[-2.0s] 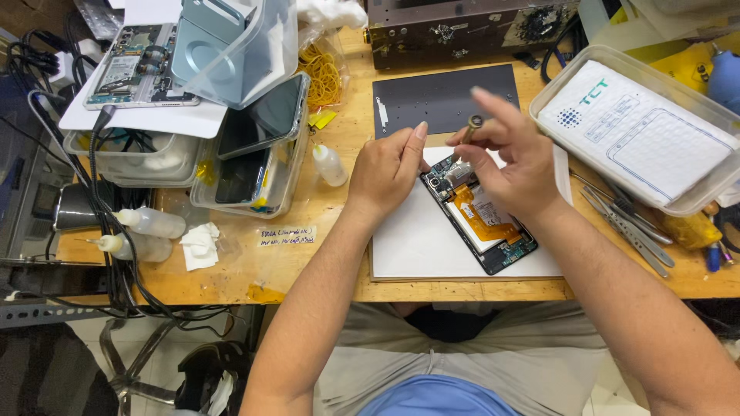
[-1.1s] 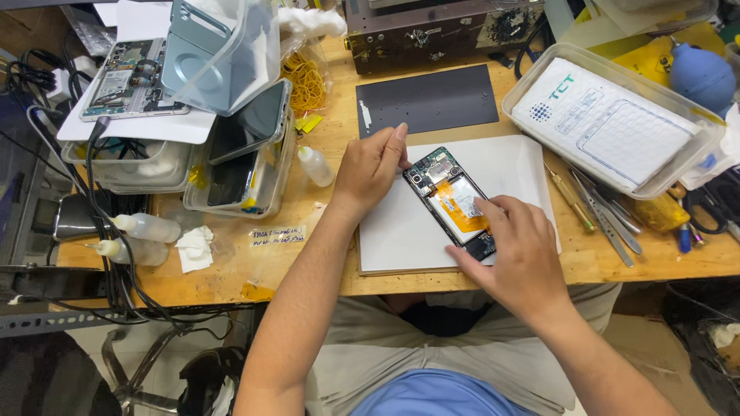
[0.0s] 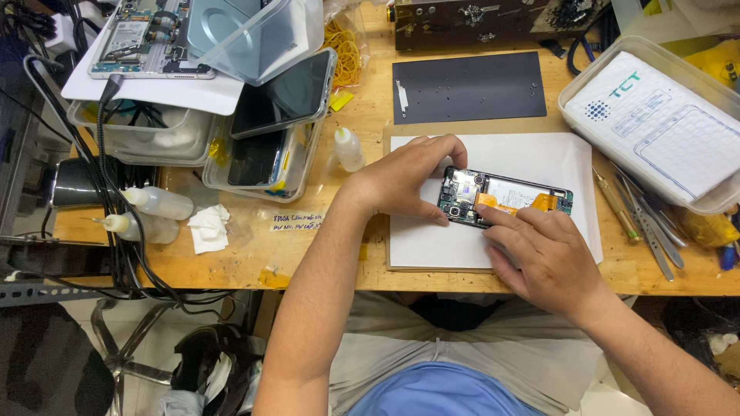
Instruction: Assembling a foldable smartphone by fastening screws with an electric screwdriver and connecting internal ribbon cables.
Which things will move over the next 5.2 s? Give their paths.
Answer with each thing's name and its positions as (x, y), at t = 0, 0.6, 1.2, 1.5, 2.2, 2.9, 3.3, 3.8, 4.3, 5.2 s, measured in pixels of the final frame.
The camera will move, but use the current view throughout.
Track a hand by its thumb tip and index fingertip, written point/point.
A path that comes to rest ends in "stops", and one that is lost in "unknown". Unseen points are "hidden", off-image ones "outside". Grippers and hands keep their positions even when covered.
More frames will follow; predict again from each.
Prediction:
right hand: (488, 246)/(489, 234) (514, 245)/(522, 229) (585, 230)/(558, 226) (584, 229)/(557, 225) (575, 233)/(556, 226) (572, 232)/(555, 226) (577, 227)/(556, 227) (586, 241)/(576, 230) (491, 245)/(492, 235) (498, 244)/(504, 217)

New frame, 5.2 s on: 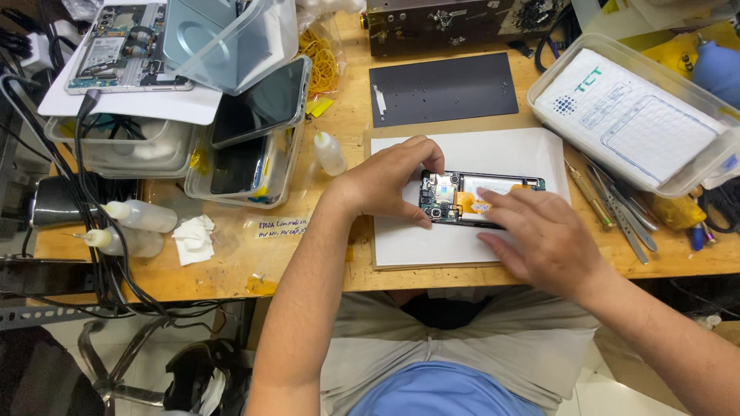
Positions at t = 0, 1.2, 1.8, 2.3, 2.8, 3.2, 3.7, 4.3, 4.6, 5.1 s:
opened smartphone with orange ribbon cable: (482, 201) (486, 198) (495, 199) (486, 201) (490, 200) (486, 200) (482, 201) (456, 205) (441, 198) (441, 198)
small white cleaning wipe: (193, 239) (193, 239) (193, 239) (193, 239) (193, 239) (193, 239) (193, 239) (193, 239) (193, 239) (168, 246)
left hand: (428, 230)/(437, 172) (438, 233)/(446, 170) (476, 251)/(504, 159) (433, 229)/(436, 165) (434, 226)/(435, 166) (431, 227)/(429, 165) (430, 226)/(426, 165) (423, 201)/(430, 169) (191, 261)/(210, 267) (148, 251)/(145, 246)
right hand: (481, 238)/(484, 210) (530, 237)/(549, 203) (532, 241)/(548, 200) (539, 230)/(557, 196) (562, 221)/(579, 210) (558, 223)/(557, 218) (513, 230)/(535, 162) (451, 268)/(486, 210) (471, 255)/(484, 223) (441, 245)/(443, 226)

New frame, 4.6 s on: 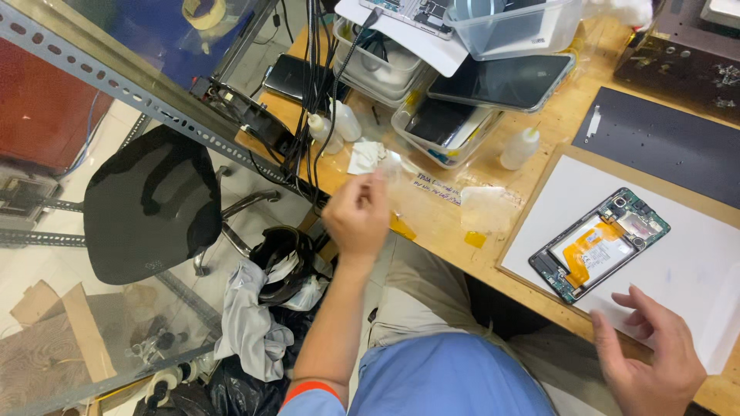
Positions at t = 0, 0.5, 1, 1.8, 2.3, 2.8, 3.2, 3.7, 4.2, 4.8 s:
small white cleaning wipe: (365, 157) (359, 154) (575, 254) (633, 289) (639, 249) (675, 145) outside outside outside outside
left hand: (377, 176)/(380, 187) (347, 150)/(347, 145) (575, 247)/(596, 222) (630, 297)/(630, 228) (640, 254)/(643, 196) (689, 134)/(662, 78) outside outside outside outside
right hand: (598, 308)/(636, 289) (585, 283)/(601, 269) (644, 266)/(576, 241) (661, 276)/(692, 250) (674, 242)/(691, 220) (677, 143)/(678, 145) outside outside outside outside

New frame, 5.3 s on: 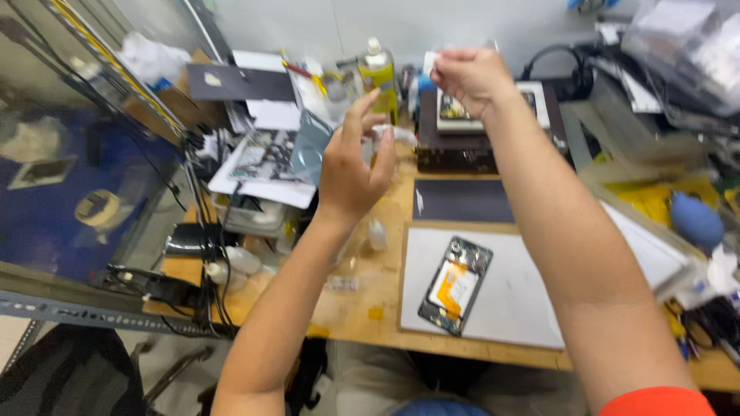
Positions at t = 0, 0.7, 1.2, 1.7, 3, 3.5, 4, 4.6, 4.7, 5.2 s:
small white cleaning wipe: (430, 62) (481, 251) (465, 258) (474, 260) (480, 260) (479, 262) (520, 257) (446, 295) (464, 271) (457, 264)
left hand: (387, 134)/(376, 94) (447, 316)/(425, 268) (446, 314)/(422, 268) (446, 315)/(422, 269) (445, 316)/(423, 270) (445, 316)/(423, 270) (438, 325)/(415, 262) (433, 322)/(405, 268) stops
right hand: (434, 62)/(436, 57) (486, 251)/(482, 245) (468, 261)/(466, 256) (479, 258)/(478, 255) (486, 258)/(486, 258) (484, 258)/(486, 258) (525, 259)/(522, 254) (452, 297)/(447, 292) (470, 280)/(467, 276) (466, 270)/(466, 266)

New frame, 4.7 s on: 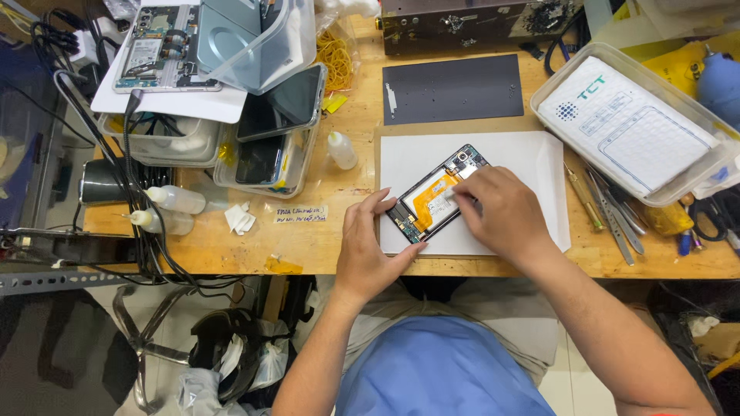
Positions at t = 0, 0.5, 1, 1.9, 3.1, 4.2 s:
small white cleaning wipe: (456, 185) (447, 177) (416, 222) (419, 233) (492, 183) (476, 220)
left hand: (422, 247)/(386, 190) (420, 248)/(386, 192) (420, 248)/(388, 191) (420, 249)/(387, 191) (472, 282)/(459, 232) (437, 222)/(462, 140)
right hand: (463, 195)/(460, 190) (458, 184)/(458, 178) (428, 223)/(422, 218) (430, 236)/(425, 231) (496, 188)/(498, 183) (485, 223)/(482, 217)

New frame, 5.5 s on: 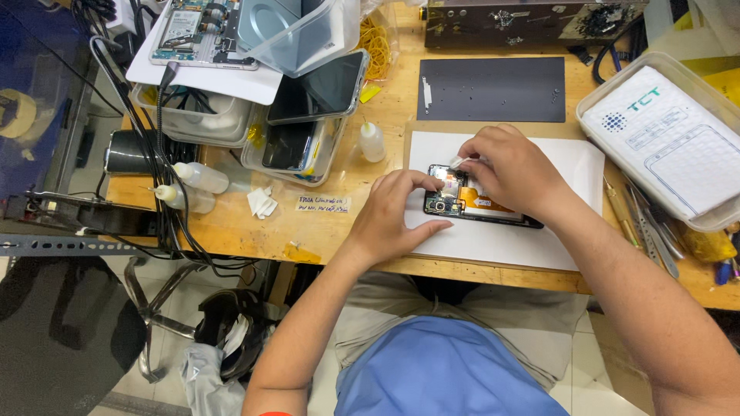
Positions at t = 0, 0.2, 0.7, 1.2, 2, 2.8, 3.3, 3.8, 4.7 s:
small white cleaning wipe: (457, 163) (454, 172) (450, 174) (432, 168) (427, 180) (436, 169) (473, 142) (469, 162) (467, 52)
left hand: (447, 225)/(430, 191) (452, 234)/(435, 197) (447, 234)/(433, 191) (435, 220)/(413, 197) (434, 220)/(412, 198) (432, 221)/(411, 200) (432, 222)/(415, 187) (433, 224)/(427, 159) (432, 199)/(431, 169)
right hand: (467, 162)/(463, 157) (464, 172)/(459, 164) (461, 174)/(458, 168) (441, 167)/(440, 162) (436, 181)/(435, 174) (444, 168)/(443, 160) (483, 150)/(485, 143) (477, 160)/(465, 148) (472, 54)/(475, 48)

